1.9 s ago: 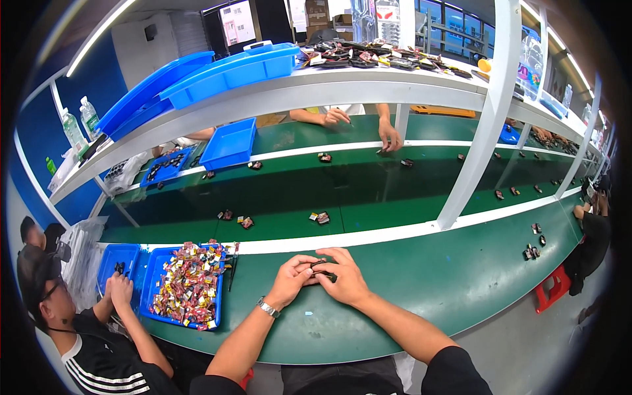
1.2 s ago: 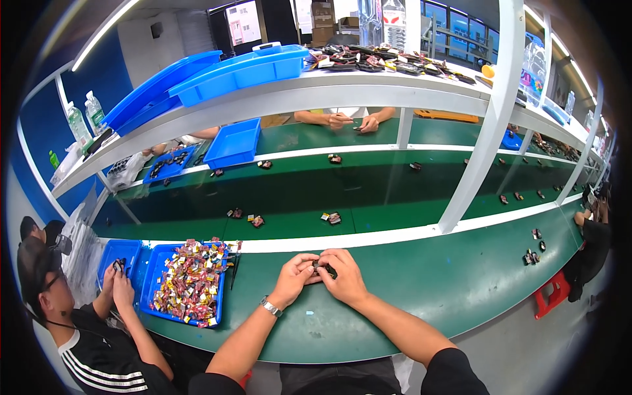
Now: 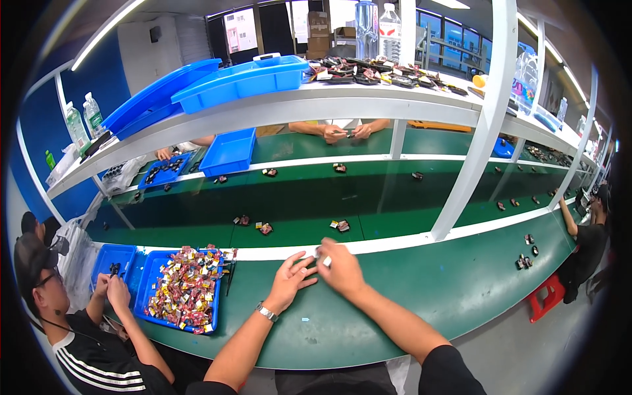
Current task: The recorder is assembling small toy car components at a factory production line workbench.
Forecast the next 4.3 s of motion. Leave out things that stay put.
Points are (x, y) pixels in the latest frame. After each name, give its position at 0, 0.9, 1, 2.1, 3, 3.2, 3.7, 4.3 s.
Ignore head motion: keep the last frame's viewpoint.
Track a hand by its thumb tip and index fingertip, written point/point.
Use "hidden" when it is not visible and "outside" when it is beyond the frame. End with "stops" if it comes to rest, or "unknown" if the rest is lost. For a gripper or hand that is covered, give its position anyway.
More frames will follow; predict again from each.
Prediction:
small black toy car chassis with circuit board: (324, 258) (388, 223) stops
small black toy car chassis with circuit board: (341, 226) (297, 289) (299, 290) (340, 286) (315, 281) (317, 281) (308, 279) (300, 281)
left hand: (304, 268)/(306, 256) (301, 266)/(313, 267) (302, 267)/(313, 267) (295, 279)/(299, 266) (301, 272)/(306, 264) stops
right hand: (322, 262)/(321, 250) (322, 278)/(314, 256) (322, 278)/(313, 258) (302, 283)/(302, 280) (308, 278)/(305, 271) (307, 278)/(304, 271) (308, 276)/(303, 269) (309, 273)/(309, 267)

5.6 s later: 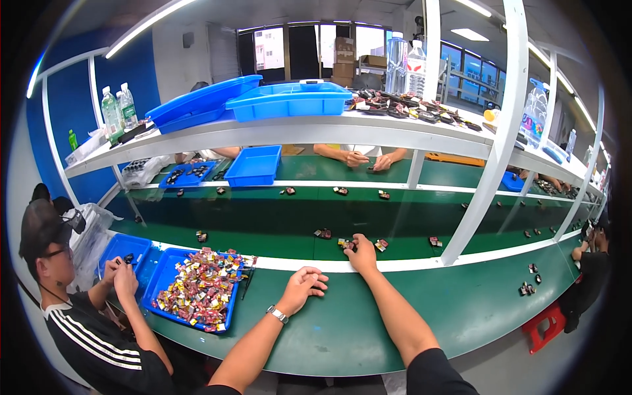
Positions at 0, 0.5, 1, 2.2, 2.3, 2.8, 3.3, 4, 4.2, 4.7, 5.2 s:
small black toy car chassis with circuit board: (349, 245) (334, 287) (328, 280) (332, 282) (330, 281) (332, 285) (331, 285) stops
left hand: (315, 275)/(320, 272) (321, 284)/(329, 278) (318, 282)/(322, 274) (321, 285)/(326, 277) (320, 285)/(325, 277) (322, 291)/(326, 278) (319, 288)/(326, 280) (317, 286)/(321, 283) (318, 288)/(320, 286) (318, 286)/(321, 277) (316, 286)/(320, 278)
right hand: (344, 253)/(354, 238) (338, 293)/(327, 278) (331, 287)/(326, 278) (331, 291)/(332, 286) (330, 291)/(331, 287) (329, 289)/(330, 286) (329, 295)/(327, 290) (327, 291)/(325, 288) (325, 292)/(324, 288) (326, 291)/(327, 287) (323, 292)/(321, 286)

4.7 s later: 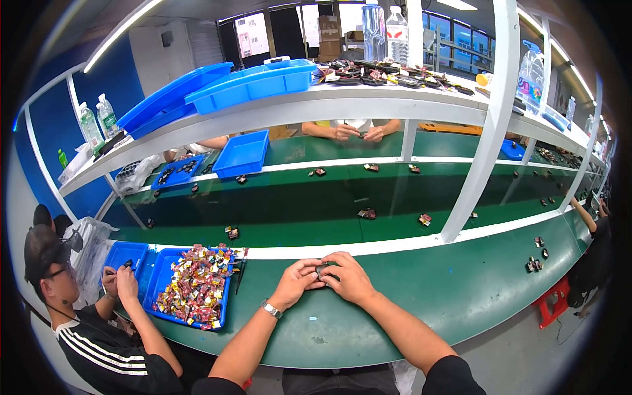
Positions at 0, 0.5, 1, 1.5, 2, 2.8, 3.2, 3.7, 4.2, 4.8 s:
small black toy car chassis with circuit board: (322, 272) (321, 273) (318, 272) (320, 269) (305, 274) (288, 278) (298, 284) (295, 278) (320, 242) (320, 242)
small black toy car chassis with circuit board: (367, 213) (367, 213) (367, 213) (367, 213) (367, 213) (367, 213) (367, 213) (367, 213) (389, 213) (398, 212)
left hand: (316, 273)/(319, 263) (314, 273)/(318, 265) (312, 272)/(316, 264) (310, 272)/(314, 263) (303, 272)/(306, 263) (306, 272)/(310, 263) (309, 271)/(313, 266) (305, 271)/(308, 264) (305, 273)/(308, 260) (307, 273)/(312, 263)
right hand: (325, 278)/(325, 274) (321, 279)/(319, 273) (322, 276)/(317, 269) (319, 278)/(314, 272) (312, 279)/(306, 271) (313, 275)/(312, 269) (312, 278)/(313, 271) (313, 274)/(311, 267) (389, 207)/(407, 201) (401, 217)/(409, 211)

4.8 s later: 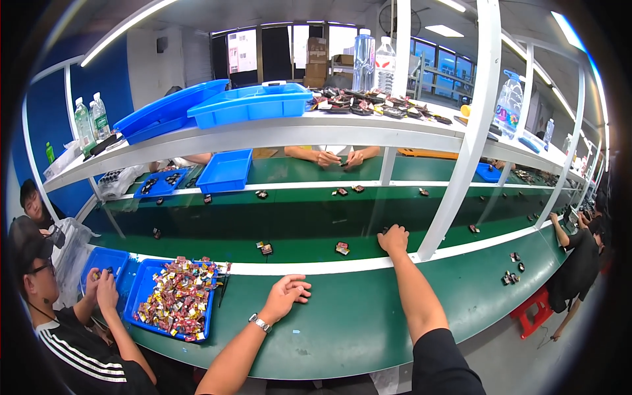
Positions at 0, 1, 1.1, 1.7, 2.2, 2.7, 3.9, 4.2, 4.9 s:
small black toy car chassis with circuit board: (385, 231) (307, 295) (309, 294) (318, 286) (318, 286) (324, 286) (314, 288) stops
right hand: (385, 236)/(393, 231) (317, 306)/(306, 287) (320, 305)/(308, 288) (323, 302)/(322, 294) (316, 295)/(315, 290) (315, 298)/(313, 294) (304, 300)/(300, 292) (303, 299)/(298, 289) (306, 292)/(306, 287)

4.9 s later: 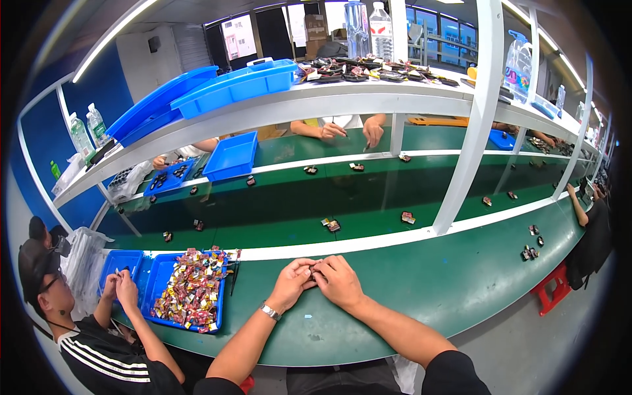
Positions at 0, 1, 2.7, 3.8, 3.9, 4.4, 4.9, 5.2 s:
small black toy car chassis with circuit board: (314, 272) (371, 219) (398, 208) stops
small black toy car chassis with circuit board: (331, 225) (331, 225) (325, 260) (313, 271) (315, 271) (321, 270) stops
left hand: (309, 269)/(314, 263) (334, 290)/(335, 280) (309, 260)/(318, 264) (316, 273)/(321, 264) (315, 274)/(321, 265) (313, 271)/(317, 265) stops
right hand: (317, 273)/(317, 268) (375, 211)/(381, 208) (331, 270)/(328, 246) (324, 277)/(324, 274) (323, 282)/(323, 278) (320, 278)/(319, 274) (317, 278)/(314, 271) (317, 279)/(313, 272)

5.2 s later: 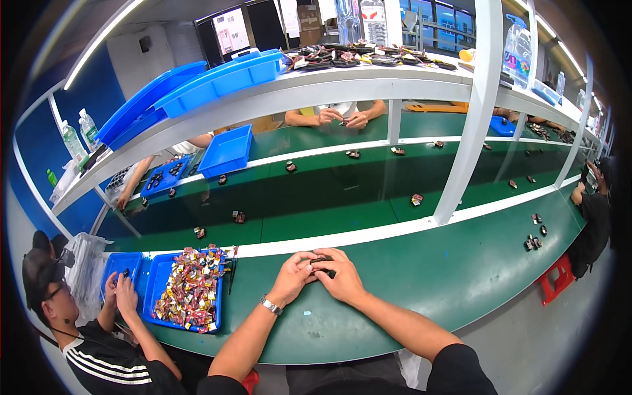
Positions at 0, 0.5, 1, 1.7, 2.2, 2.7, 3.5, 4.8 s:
small black toy car chassis with circuit board: (321, 267) (317, 265) (315, 265) (315, 265) (317, 267) (316, 262) (353, 225) (362, 208)
small black toy car chassis with circuit board: (239, 216) (239, 216) (239, 216) (239, 216) (239, 216) (239, 216) (239, 216) (357, 282)
left hand: (312, 265)/(315, 257) (310, 264)/(313, 254) (311, 263)/(314, 255) (312, 264)/(316, 256) (312, 262)/(315, 256) (308, 260)/(310, 254) (282, 249)/(284, 248) (299, 261)/(307, 263)
right hand: (318, 274)/(314, 266) (320, 268)/(317, 261) (319, 267)/(319, 260) (320, 265)/(322, 264) (321, 266)/(320, 261) (315, 267)/(314, 262) (352, 217)/(356, 214) (315, 279)/(301, 250)

